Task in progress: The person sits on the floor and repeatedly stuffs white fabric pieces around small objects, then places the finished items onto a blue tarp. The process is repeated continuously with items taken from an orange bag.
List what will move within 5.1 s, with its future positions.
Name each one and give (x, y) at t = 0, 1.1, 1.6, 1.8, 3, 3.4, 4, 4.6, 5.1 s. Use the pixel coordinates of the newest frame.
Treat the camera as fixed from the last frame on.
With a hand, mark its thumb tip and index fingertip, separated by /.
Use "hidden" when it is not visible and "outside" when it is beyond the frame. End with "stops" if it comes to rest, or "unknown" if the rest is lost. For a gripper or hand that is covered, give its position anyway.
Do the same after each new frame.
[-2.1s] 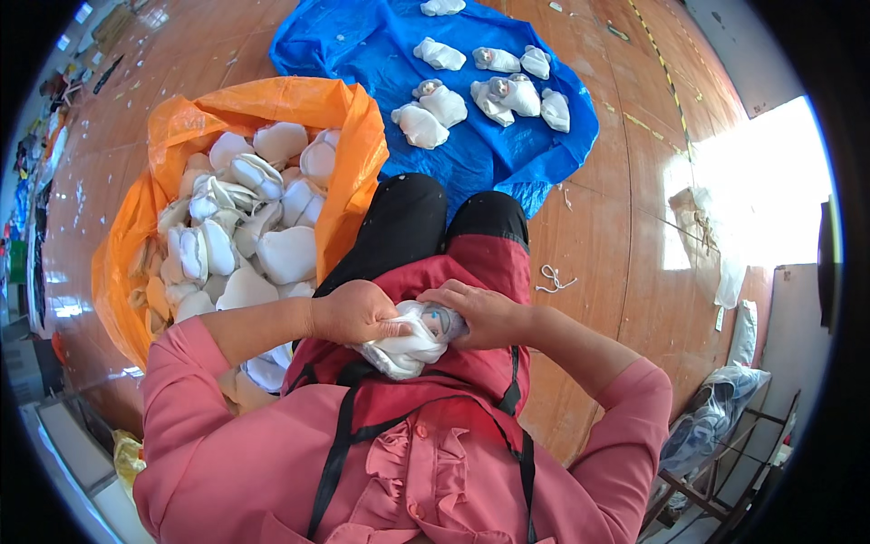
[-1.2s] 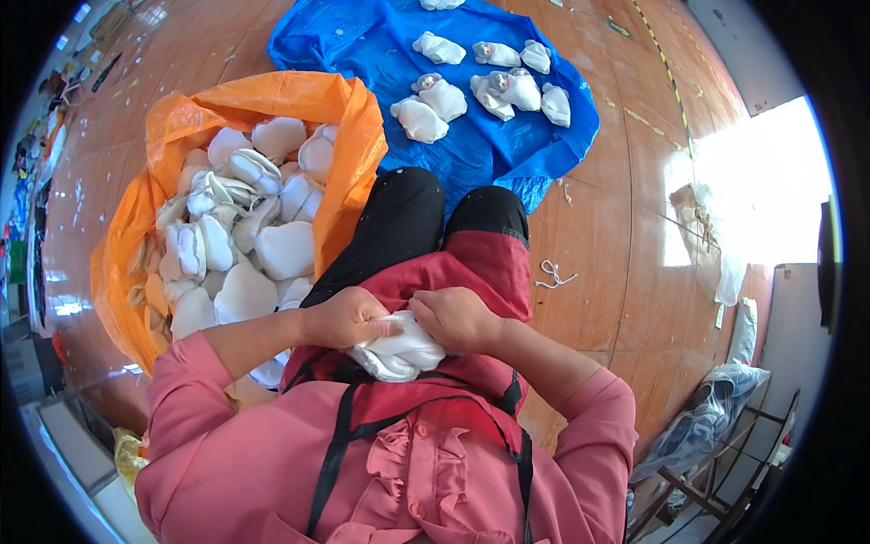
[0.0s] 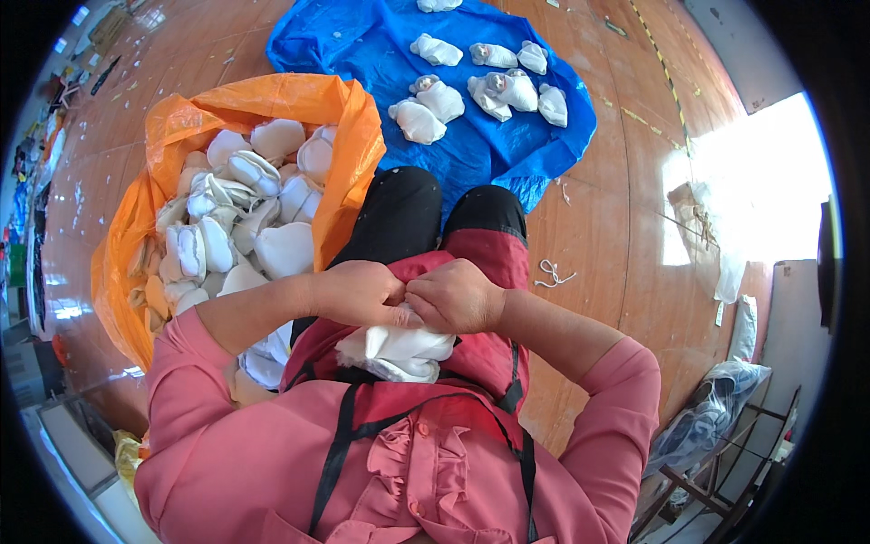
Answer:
white inside-out plush toy skin with grey head: (402, 348) (411, 352) (412, 339) (412, 339) (385, 338) (386, 336) (380, 305) (402, 286) (428, 287)
left hand: (411, 325)/(389, 314) (411, 347)/(387, 330) (420, 340)/(399, 304) (413, 341)/(386, 323) (376, 345)/(354, 340) (380, 340)/(364, 329) (392, 315)/(386, 276) (390, 279)/(384, 265) (399, 262)/(409, 253)
right hand: (416, 305)/(422, 303) (423, 311)/(427, 310) (424, 299)/(426, 293) (421, 302)/(423, 297) (415, 349)/(395, 317) (410, 339)/(397, 302) (402, 295)/(398, 270) (399, 272)/(399, 251) (431, 263)/(431, 239)

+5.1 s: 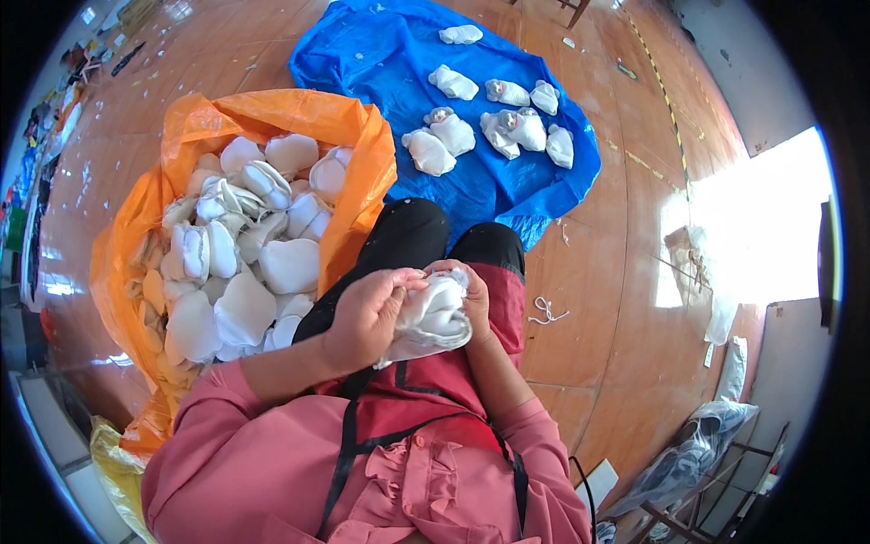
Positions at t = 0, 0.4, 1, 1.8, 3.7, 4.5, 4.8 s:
white inside-out plush toy skin with grey head: (431, 316) (456, 335) (453, 318) (388, 301) (396, 305) (375, 286) (378, 284)
left hand: (407, 289)/(418, 281) (423, 321)/(464, 293) (430, 299)/(433, 277) (361, 279)/(361, 269) (374, 288)/(389, 287) (368, 218)/(367, 209) (365, 218)/(360, 208)
right hand: (434, 292)/(436, 269) (464, 296)/(455, 285) (441, 281)/(434, 276) (381, 293)/(397, 289) (398, 308)/(402, 302) (376, 268)/(396, 283) (379, 273)/(397, 284)

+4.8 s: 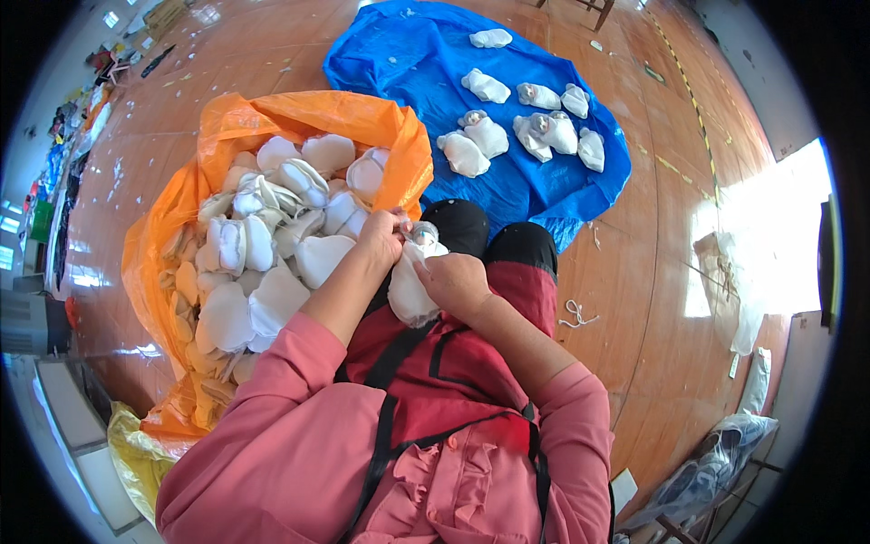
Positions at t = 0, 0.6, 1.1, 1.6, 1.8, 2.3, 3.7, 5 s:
white inside-out plush toy skin with grey head: (413, 280) (424, 293) (418, 295) (417, 307) (408, 312) (406, 332) (425, 293) (431, 315)
left hand: (402, 216)/(397, 207) (409, 232)/(415, 220) (392, 221)/(395, 217) (438, 271)/(426, 266) (434, 277)/(430, 259) (441, 298)/(441, 294) (423, 233)/(417, 215) (423, 271)/(417, 246)
right hand: (416, 269)/(432, 281) (440, 288)/(457, 294) (437, 292)/(442, 307) (438, 314)/(441, 327) (427, 314)/(437, 323) (428, 313)/(432, 321) (444, 288)/(452, 289) (447, 294)/(446, 295)

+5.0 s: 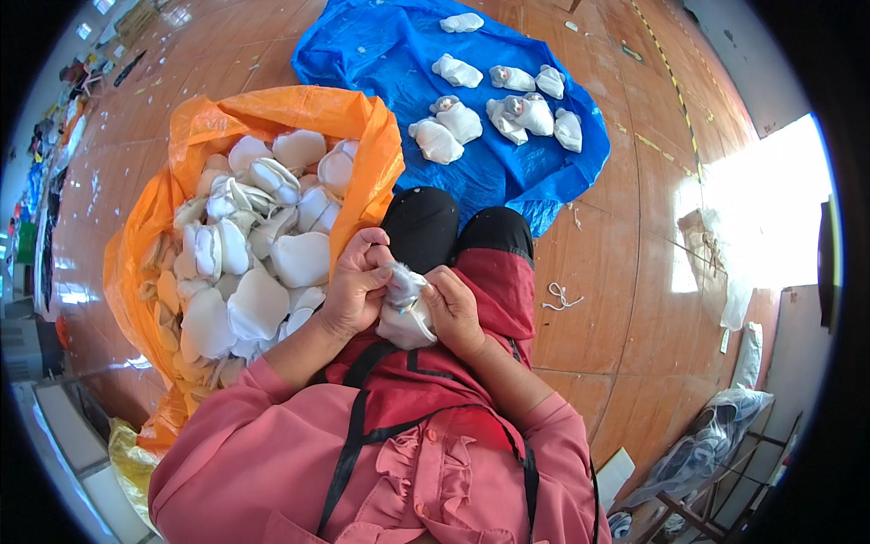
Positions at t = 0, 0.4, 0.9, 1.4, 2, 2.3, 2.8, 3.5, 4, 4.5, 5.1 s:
white inside-out plush toy skin with grey head: (405, 310) (425, 291) (430, 281) (420, 276) (393, 297) (400, 299) (424, 311) (398, 314) (405, 316) (415, 301) (418, 308)
left hand: (392, 266)/(385, 240) (437, 320)/(427, 281) (434, 340)/(435, 292) (412, 296)/(414, 255) (395, 296)/(404, 266) (403, 295)/(408, 268) (412, 330)/(427, 314) (414, 312)/(410, 278) (414, 309)/(412, 289) (406, 302)/(407, 295) (406, 317)/(407, 312)
right hand: (421, 287)/(420, 289) (438, 278)/(435, 284) (443, 270)/(440, 275) (438, 263)/(432, 241) (413, 311)/(410, 267) (412, 313)/(413, 278) (419, 301)/(422, 291) (414, 294)/(418, 279) (416, 299)/(418, 280) (429, 306)/(423, 276) (425, 288)/(414, 277)

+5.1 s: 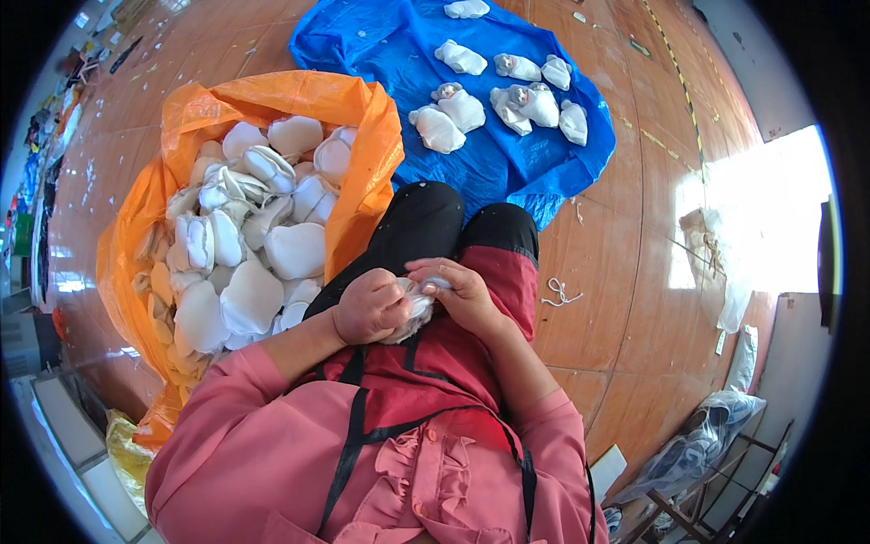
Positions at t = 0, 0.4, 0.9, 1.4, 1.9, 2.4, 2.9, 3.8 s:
white inside-out plush toy skin with grey head: (416, 307) (419, 296) (423, 280) (419, 313) (413, 316) (424, 314) (434, 327) (439, 335)
left hand: (403, 316)/(404, 312) (409, 300)/(412, 294) (415, 263)/(413, 259) (413, 308)/(427, 293) (411, 318)/(437, 296) (430, 301)/(445, 290) (422, 330)/(429, 325) (417, 343)/(428, 340)
right hand: (423, 286)/(412, 276) (431, 257)/(421, 260) (438, 272)/(446, 246) (435, 309)/(439, 288) (442, 310)/(451, 300) (449, 303)/(459, 290) (453, 336)/(454, 313) (453, 353)/(449, 312)

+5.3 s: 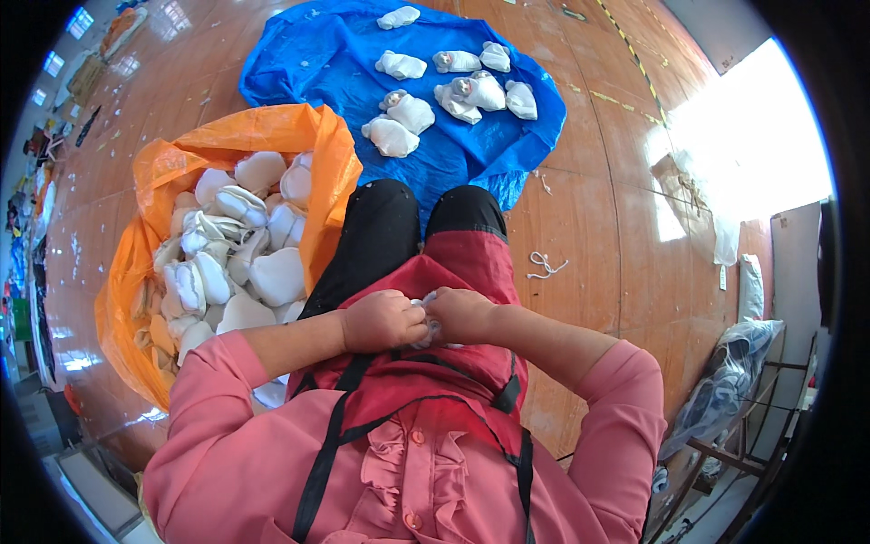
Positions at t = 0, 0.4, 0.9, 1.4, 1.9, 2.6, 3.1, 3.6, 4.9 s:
white inside-out plush toy skin with grey head: (427, 326) (428, 326) (439, 345) (426, 335) (422, 324) (413, 350) (415, 351) (409, 335) (396, 341)
left hand: (411, 337)/(410, 332) (413, 339)/(413, 336) (420, 333)/(428, 326) (440, 335)/(428, 300) (426, 325)/(402, 316) (396, 377)/(367, 361) (415, 350)/(394, 349) (418, 309)/(398, 319) (386, 352)/(362, 337)
right hand: (433, 340)/(433, 323) (431, 341)/(428, 323) (431, 342)/(430, 327) (449, 333)/(447, 309) (459, 334)/(457, 309) (449, 379)/(453, 353) (447, 369)/(437, 321) (429, 365)/(436, 314) (406, 311)/(418, 306)

